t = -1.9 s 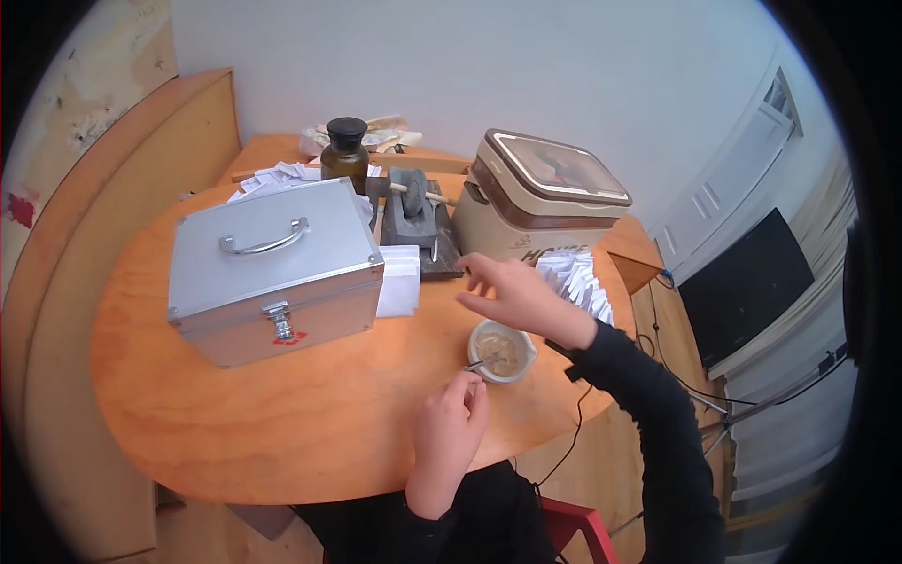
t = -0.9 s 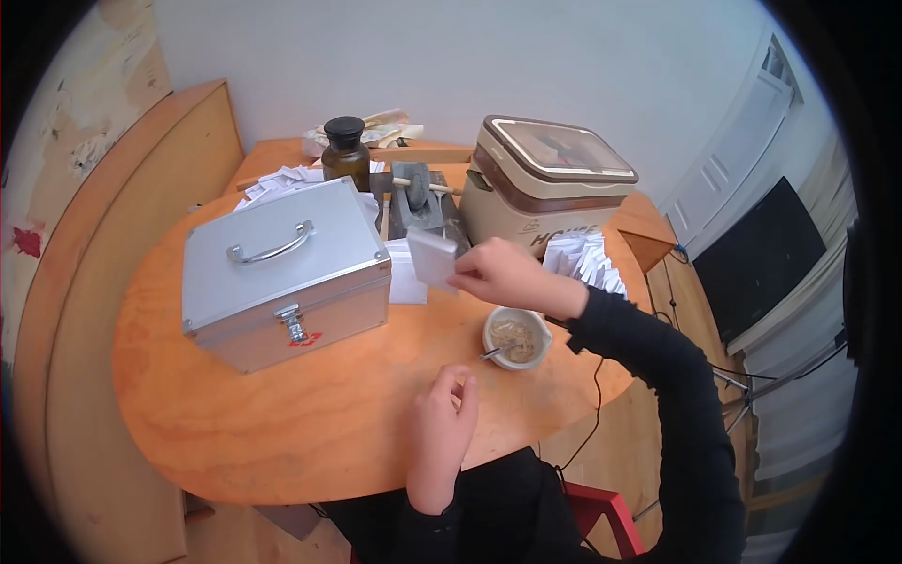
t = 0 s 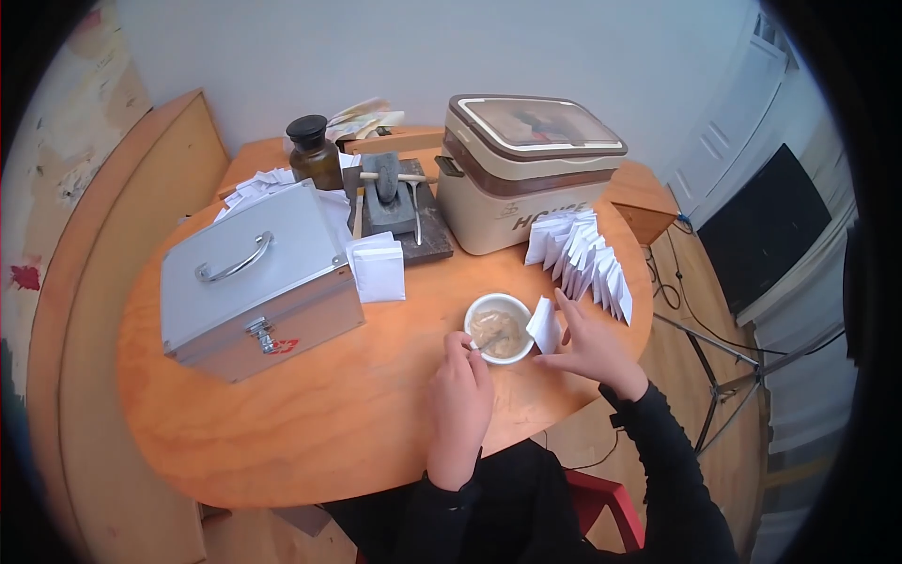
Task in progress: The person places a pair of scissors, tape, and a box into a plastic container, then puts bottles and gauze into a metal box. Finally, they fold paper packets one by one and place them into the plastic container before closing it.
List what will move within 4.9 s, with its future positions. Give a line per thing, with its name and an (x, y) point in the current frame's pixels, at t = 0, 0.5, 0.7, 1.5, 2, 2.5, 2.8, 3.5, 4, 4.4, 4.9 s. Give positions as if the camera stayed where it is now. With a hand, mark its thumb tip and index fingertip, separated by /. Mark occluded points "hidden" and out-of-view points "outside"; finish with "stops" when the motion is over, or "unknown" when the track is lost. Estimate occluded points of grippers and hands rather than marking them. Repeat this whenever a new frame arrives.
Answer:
white paper packet: (543, 326) (544, 331) (547, 334) (552, 335) (609, 288) hidden hidden hidden hidden hidden hidden
white paper packet: (379, 276) (379, 276) (379, 276) (379, 276) (379, 276) (379, 276) (380, 275) (555, 290) (541, 327) (544, 327) (548, 333)
small metal spoon: (488, 343) (482, 348) (482, 348) (520, 350) (483, 345) stops
left hand: (477, 353)/(467, 339) (466, 357)/(466, 345) (467, 357)/(465, 346) (503, 369)/(509, 350) (471, 368)/(466, 348) (477, 387)/(462, 359) (459, 392)/(445, 365) (470, 380)/(445, 354) (476, 371)/(455, 350) (474, 367)/(454, 347) (471, 361)/(458, 341)
right hand: (541, 359)/(561, 291) (540, 356)/(551, 326) (541, 358)/(554, 328) (544, 363)/(555, 328) (595, 303)/(607, 275) (459, 310)/(458, 285) (392, 284)/(410, 284) (571, 279)/(572, 279) (556, 359)/(541, 308) (539, 360)/(540, 313) (541, 357)/(542, 319)

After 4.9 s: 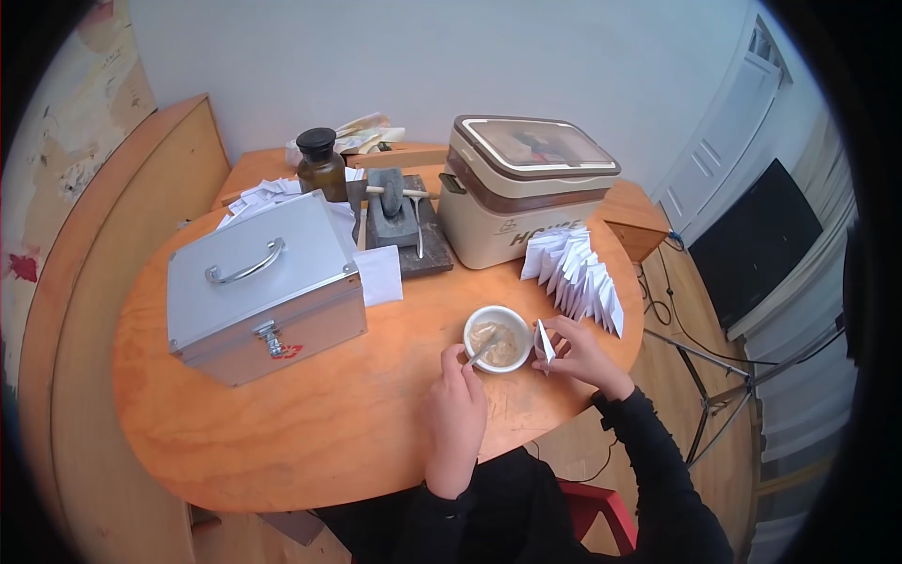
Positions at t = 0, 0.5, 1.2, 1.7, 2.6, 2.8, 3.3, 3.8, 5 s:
white paper packet: (544, 343) (546, 340) (543, 344) (607, 311) hidden hidden hidden hidden hidden
white paper packet: (381, 275) (381, 275) (381, 275) (381, 275) (381, 275) (381, 275) (376, 288) (426, 273) (551, 340)
small metal spoon: (481, 351) (484, 354) (506, 363) (512, 354) (472, 338) stops
left hand: (470, 369)/(458, 350) (475, 369)/(469, 353) (486, 374)/(483, 352) (489, 375)/(491, 356) (458, 373)/(454, 360) (468, 375)/(465, 366) (460, 402)/(457, 394) (457, 392)/(423, 359) (547, 367)/(532, 313)
right hand: (537, 366)/(538, 330) (537, 364)/(538, 327) (533, 371)/(533, 332) (592, 330)/(601, 299) (589, 314)/(596, 279) (547, 307)/(543, 272) (382, 283)/(383, 257) (455, 279)/(463, 278) (566, 342)/(563, 339)

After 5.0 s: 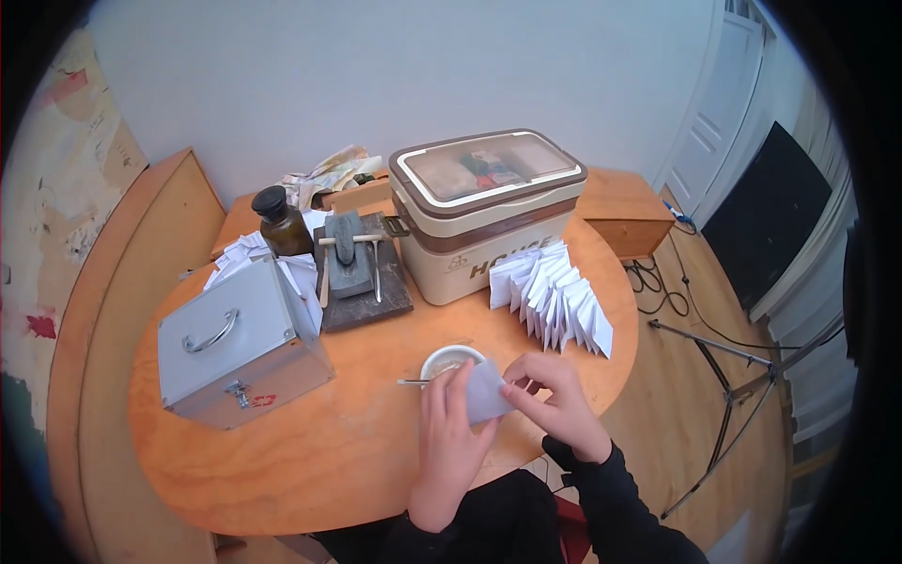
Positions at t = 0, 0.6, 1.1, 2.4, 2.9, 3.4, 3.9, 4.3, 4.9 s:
white paper packet: (485, 392) (467, 409) (500, 421) (527, 394) (514, 399) (569, 351) (568, 333) (565, 331) hidden
small metal spoon: (414, 381) (414, 381) (414, 381) (442, 385) (478, 392) (439, 371) (434, 375) (437, 388) (437, 388)
left hand: (497, 411)/(468, 362) (499, 431)/(456, 385) (519, 447)/(504, 399) (411, 378)/(412, 375) (448, 394)/(448, 385) (407, 375)/(408, 369) (406, 373)/(399, 365) (443, 239)/(418, 209) (435, 180)/(417, 202)
right hand: (505, 391)/(506, 386) (488, 456)/(479, 396) (502, 457)/(502, 403) (520, 432)/(529, 381) (511, 429)/(524, 379) (562, 391)/(578, 336) (557, 373)/(570, 326) (556, 368)/(569, 325) (588, 374)/(596, 340)

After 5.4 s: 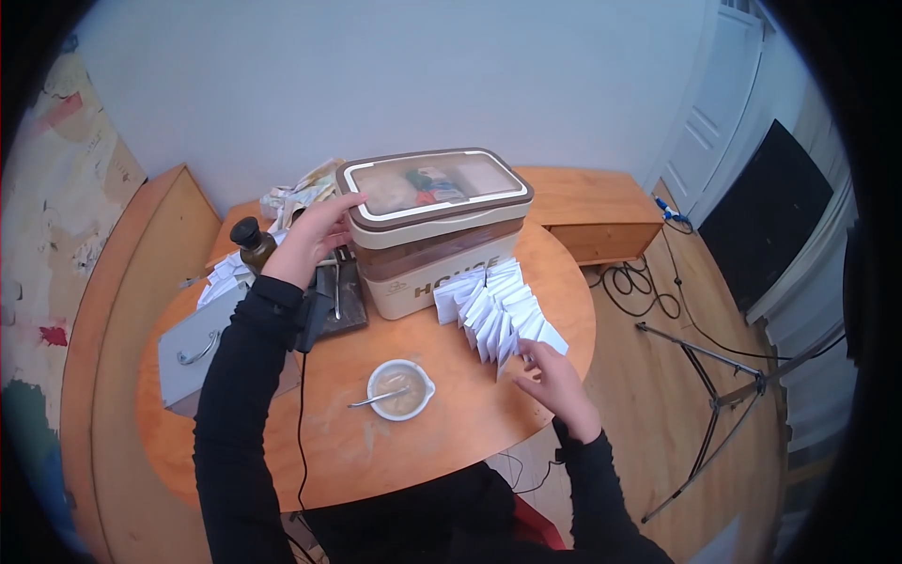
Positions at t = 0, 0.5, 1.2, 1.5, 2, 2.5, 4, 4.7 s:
brown and cream container lid with clear window: (434, 188) (429, 183) (370, 205) (366, 208) (353, 221) (401, 216) (401, 215) (366, 217)
bunch of white paper packets: (481, 295) (481, 295) (475, 294) (476, 294) (476, 300) (476, 300) (470, 319) (450, 330)
left hand: (364, 195)/(360, 202) (356, 193)/(362, 194) (280, 231)/(292, 230) (278, 234)/(293, 231) (266, 248)/(280, 243) (323, 233)/(332, 234) (326, 237)/(334, 238) (288, 242)/(302, 239)
right hand: (519, 383)/(520, 341) (518, 343)/(457, 319) (494, 360)/(470, 354) (484, 340)/(477, 335) (526, 355)/(477, 297) (495, 346)/(454, 288) (477, 326)/(467, 321) (449, 325)/(442, 312)

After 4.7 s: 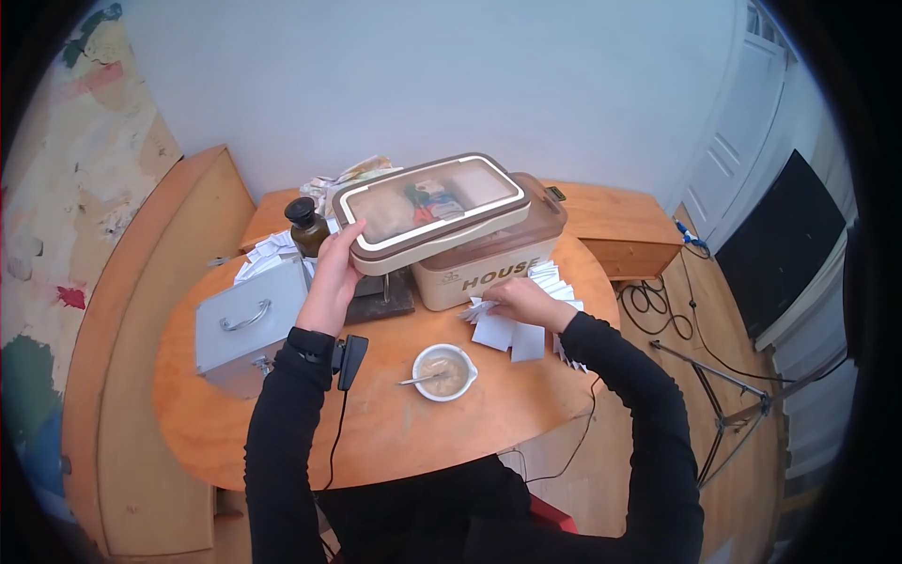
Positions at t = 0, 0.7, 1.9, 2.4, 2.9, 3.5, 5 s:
brown and cream container lid with clear window: (430, 207) (374, 183) (345, 197) (350, 198) (349, 203) (359, 197) (375, 196)
bunch of white paper packets: (495, 319) (496, 212) (449, 223) (459, 213) (456, 212) (451, 214) (462, 222)
bunch of white paper packets: (565, 319) (565, 319) (565, 319) (565, 319) (565, 319) (565, 319) (559, 295)
left hand: (359, 220)/(368, 220) (302, 212)/(311, 208) (277, 229)/(282, 226) (283, 230)/(289, 225) (275, 231)/(282, 230) (286, 226)/(293, 223) (298, 223)/(305, 224)
right hand: (494, 314)/(488, 302) (480, 196)/(465, 181) (429, 214)/(420, 194) (498, 222)/(504, 184) (479, 217)/(484, 192) (452, 229)/(458, 229) (543, 328)/(574, 286)

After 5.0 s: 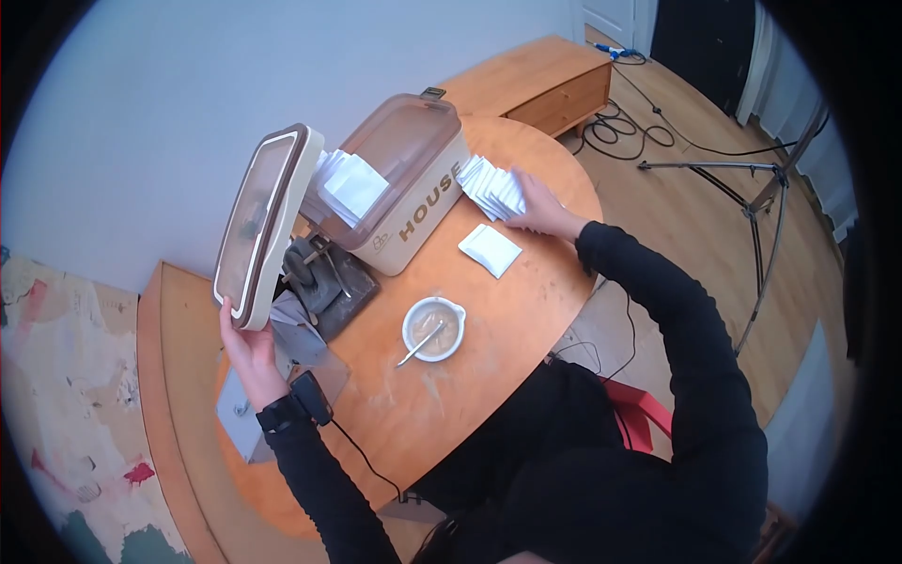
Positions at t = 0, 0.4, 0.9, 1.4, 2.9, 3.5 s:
brown and cream container lid with clear window: (266, 224) (266, 231) (268, 236) (262, 244) (259, 247) (299, 147)
bunch of white paper packets: (492, 188) (476, 179) (477, 174) (335, 51) (391, 120) (391, 120)
white paper packet: (489, 250) (489, 250) (489, 250) (489, 250) (454, 169) hidden
left hand: (222, 298)/(231, 291) (222, 303)/(231, 293) (225, 308)/(233, 298) (221, 317)/(229, 307) (219, 323)/(227, 308) (243, 215)/(252, 203)
right hand: (507, 224)/(512, 165) (467, 212)/(487, 151) (471, 194)/(488, 161) (323, 83)/(356, 37) (469, 164)/(459, 150) (399, 56)/(394, 57)

